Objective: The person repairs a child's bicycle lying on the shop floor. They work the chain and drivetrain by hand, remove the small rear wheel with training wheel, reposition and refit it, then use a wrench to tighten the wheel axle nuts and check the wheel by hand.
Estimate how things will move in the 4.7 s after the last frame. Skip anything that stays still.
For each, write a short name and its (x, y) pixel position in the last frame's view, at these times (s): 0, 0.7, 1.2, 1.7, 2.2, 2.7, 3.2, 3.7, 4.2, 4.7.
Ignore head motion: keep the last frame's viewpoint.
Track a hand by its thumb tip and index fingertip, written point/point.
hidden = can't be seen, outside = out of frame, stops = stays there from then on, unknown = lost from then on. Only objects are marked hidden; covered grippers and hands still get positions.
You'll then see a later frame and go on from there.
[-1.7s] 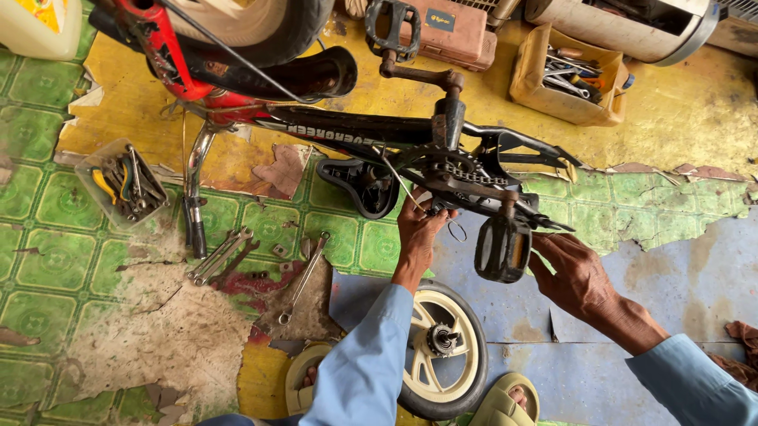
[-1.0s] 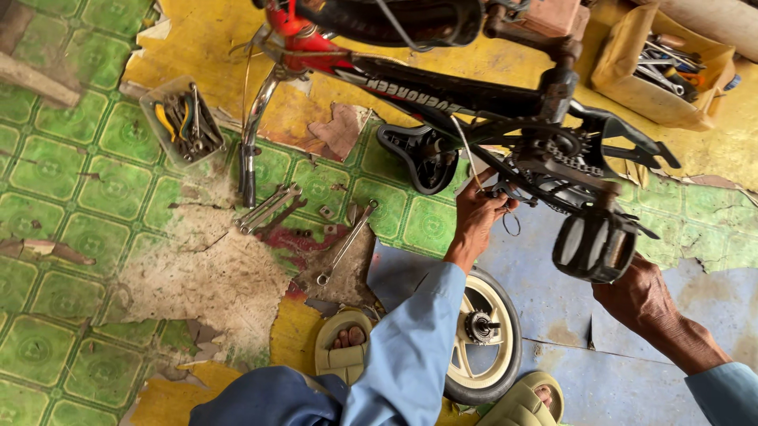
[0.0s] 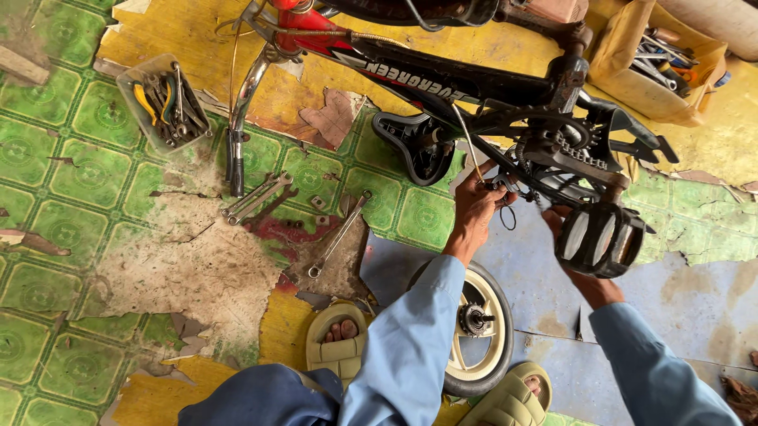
brake caliper with cable: (499, 185) (497, 184) (500, 185) (499, 186) (487, 183) (484, 186) (462, 194) (466, 198) stops
left hand: (510, 178)/(505, 145) (511, 179)/(505, 147) (513, 178)/(507, 148) (510, 181)/(505, 150) (494, 181)/(485, 152) (485, 182)/(487, 156) (460, 192)/(465, 167) (459, 193)/(467, 170) (460, 194)/(471, 173) (459, 198)/(473, 174)
right hand: (540, 223)/(549, 207) (610, 241)/(612, 224) (606, 241)/(609, 231) (605, 242)/(606, 229) (575, 239)/(584, 221) (587, 204)/(563, 196) (482, 189)/(483, 182) (475, 187)/(477, 177) (476, 184)/(480, 190) (482, 167)/(479, 194)

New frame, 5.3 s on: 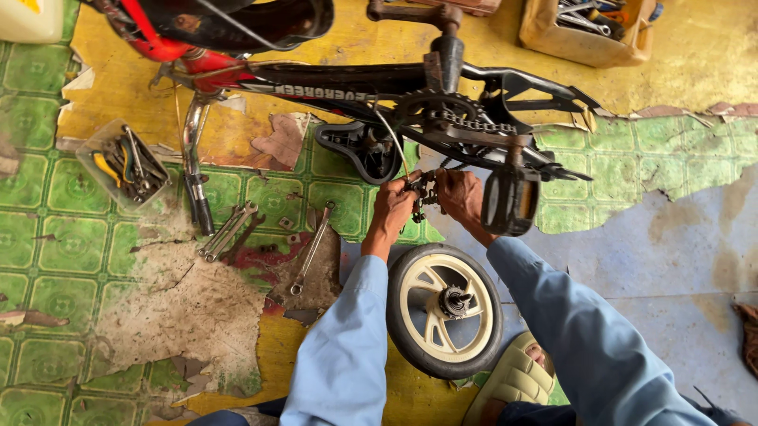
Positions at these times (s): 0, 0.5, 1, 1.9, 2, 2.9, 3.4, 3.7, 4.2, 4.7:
small bicycle wheel with cream rim: (445, 310) (445, 310) (445, 310) (445, 310) (446, 310) (568, 263) (524, 254) (523, 252) (546, 249) (549, 245)
brake caliper with cable: (423, 193) (419, 193) (408, 184) (406, 180) (405, 179) (404, 187) stops
left hand: (416, 190)/(424, 165) (416, 188)/(424, 163) (420, 179)/(402, 156) (435, 220)/(420, 210) (436, 223)/(418, 206) (496, 241)/(489, 230) (475, 238)/(478, 239) (471, 237)/(473, 238) (556, 238)/(528, 215) (549, 235)/(526, 202)
right hand: (430, 157)/(432, 186) (425, 156)/(432, 186) (456, 179)/(453, 173) (455, 275)/(465, 259) (457, 278)/(469, 262) (560, 246)/(582, 250) (572, 248)/(567, 250) (556, 263)/(550, 263) (555, 259)/(551, 262) (554, 257)/(549, 257)

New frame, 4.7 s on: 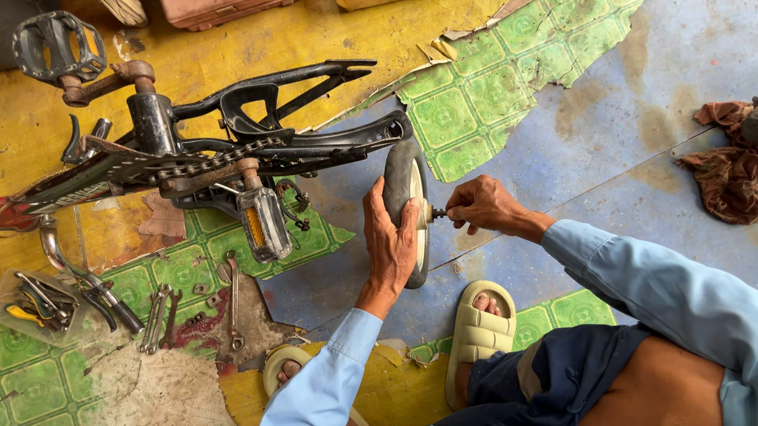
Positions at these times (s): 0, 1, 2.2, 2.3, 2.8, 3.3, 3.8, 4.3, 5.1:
small bicycle wheel with cream rim: (410, 214) (413, 214) (433, 215) (430, 217) (427, 214) (427, 207) (439, 202) (437, 201) (448, 191)
left hand: (413, 202)/(383, 178) (429, 202)/(397, 179) (397, 222)/(396, 214) (396, 222)/(396, 215) (392, 216)/(393, 209) (395, 214)/(396, 211) (407, 213)/(406, 208) (406, 215)/(404, 208) (473, 195)/(456, 144)
right hand: (447, 212)/(446, 213) (446, 220)/(444, 208) (454, 215)/(455, 212) (449, 216)/(445, 209) (448, 220)/(447, 206) (451, 196)/(453, 192) (446, 179)/(469, 177) (446, 179)/(467, 178) (630, 159)/(642, 145)

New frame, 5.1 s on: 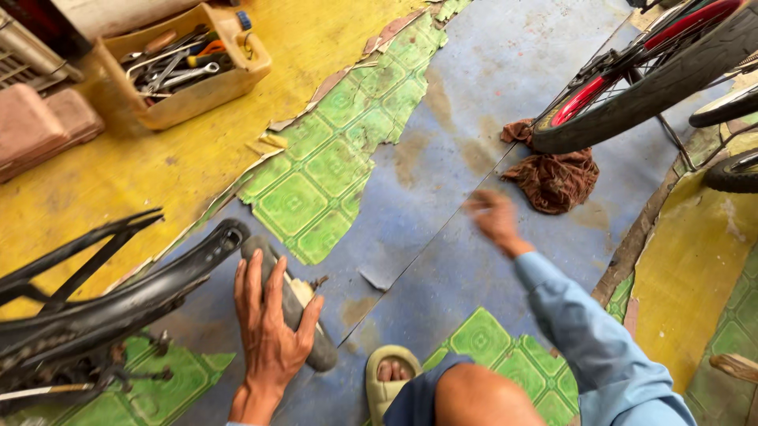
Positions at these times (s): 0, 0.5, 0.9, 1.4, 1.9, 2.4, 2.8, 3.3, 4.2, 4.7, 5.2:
small bicycle wheel with cream rim: (293, 304) (323, 272) (311, 284) (278, 325) (263, 331) (284, 327) (270, 330) (292, 320) (278, 257) (184, 256) (152, 275)
reddish-brown rag: (553, 175) (554, 179) (536, 195) (381, 243) (314, 294) (334, 304) (343, 295) (326, 326) stops
left hand: (318, 300)/(282, 259) (347, 276)/(321, 237) (338, 286)/(310, 248) (309, 325)/(268, 277) (289, 311)/(272, 282) (310, 305)/(312, 290) (258, 304)/(279, 265) (254, 300)/(274, 259) (237, 319)/(243, 307) (195, 320)/(185, 309) (165, 334)/(105, 335)
right hand: (461, 199)/(466, 184) (530, 181)/(539, 169) (514, 216)/(521, 190) (392, 213)/(395, 210) (300, 283)/(298, 266) (325, 257)/(322, 253) (320, 276)/(326, 234) (310, 323)/(331, 268) (320, 250)/(307, 196) (219, 237)/(179, 173) (184, 256)/(137, 198)

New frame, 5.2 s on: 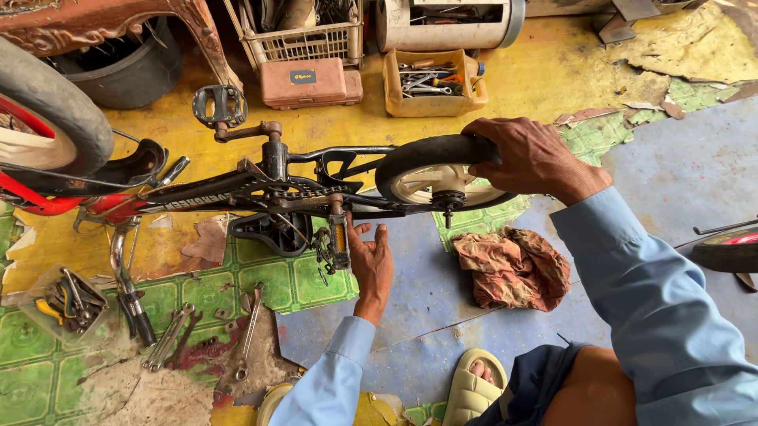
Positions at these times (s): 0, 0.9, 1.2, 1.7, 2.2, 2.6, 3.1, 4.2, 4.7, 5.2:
small bicycle wheel with cream rim: (445, 175) (434, 176) (430, 176) (423, 175) (422, 174) (437, 173) (435, 173) (439, 175) (439, 174) (446, 172)
bicycle chain: (317, 192) (317, 192) (317, 192) (345, 191) (349, 194) (352, 196) (350, 198) (353, 196) (362, 197) (373, 196)
left hand: (384, 228)/(348, 212) (382, 228)/(352, 209) (392, 227)/(371, 203) (397, 222)/(391, 204) (394, 216)/(390, 212) (395, 209)/(393, 210) (396, 224)/(389, 213) (403, 228)/(385, 197) (414, 225)/(366, 206) (433, 224)/(394, 212)
right hand: (474, 171)/(468, 131) (459, 173)/(453, 137) (454, 172)/(447, 136) (446, 170)/(437, 134) (445, 169)/(433, 134) (456, 170)/(444, 139) (456, 170)/(445, 140) (458, 173)/(448, 142) (458, 172)/(448, 140) (464, 171)/(454, 138)

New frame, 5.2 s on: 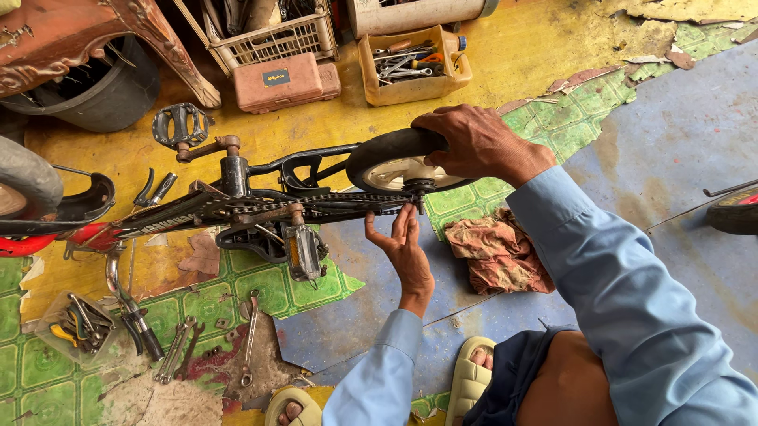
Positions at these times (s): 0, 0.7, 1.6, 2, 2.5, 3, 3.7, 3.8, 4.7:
small bicycle wheel with cream rim: (413, 164) (418, 166) (404, 173) (404, 173) (402, 174) (401, 172) (391, 170) (391, 170) (376, 169)
bicycle chain: (338, 199) (345, 210) (338, 212) (336, 210) (334, 207) (336, 208) (332, 210) stops
left hand: (411, 219)/(372, 210) (421, 231)/(397, 215) (434, 228)/(388, 205) (450, 230)/(405, 201) (462, 234)/(457, 224) (462, 237)/(458, 226) (450, 230)/(448, 224) (447, 230)/(445, 221) (411, 226)/(396, 207)
right hand: (432, 162)/(417, 127) (433, 158)/(421, 125) (419, 169)/(406, 132) (416, 168)/(404, 133) (414, 168)/(400, 132) (411, 165)/(402, 130) (404, 164)/(393, 128) (403, 163)/(392, 128) (382, 166)/(365, 127)

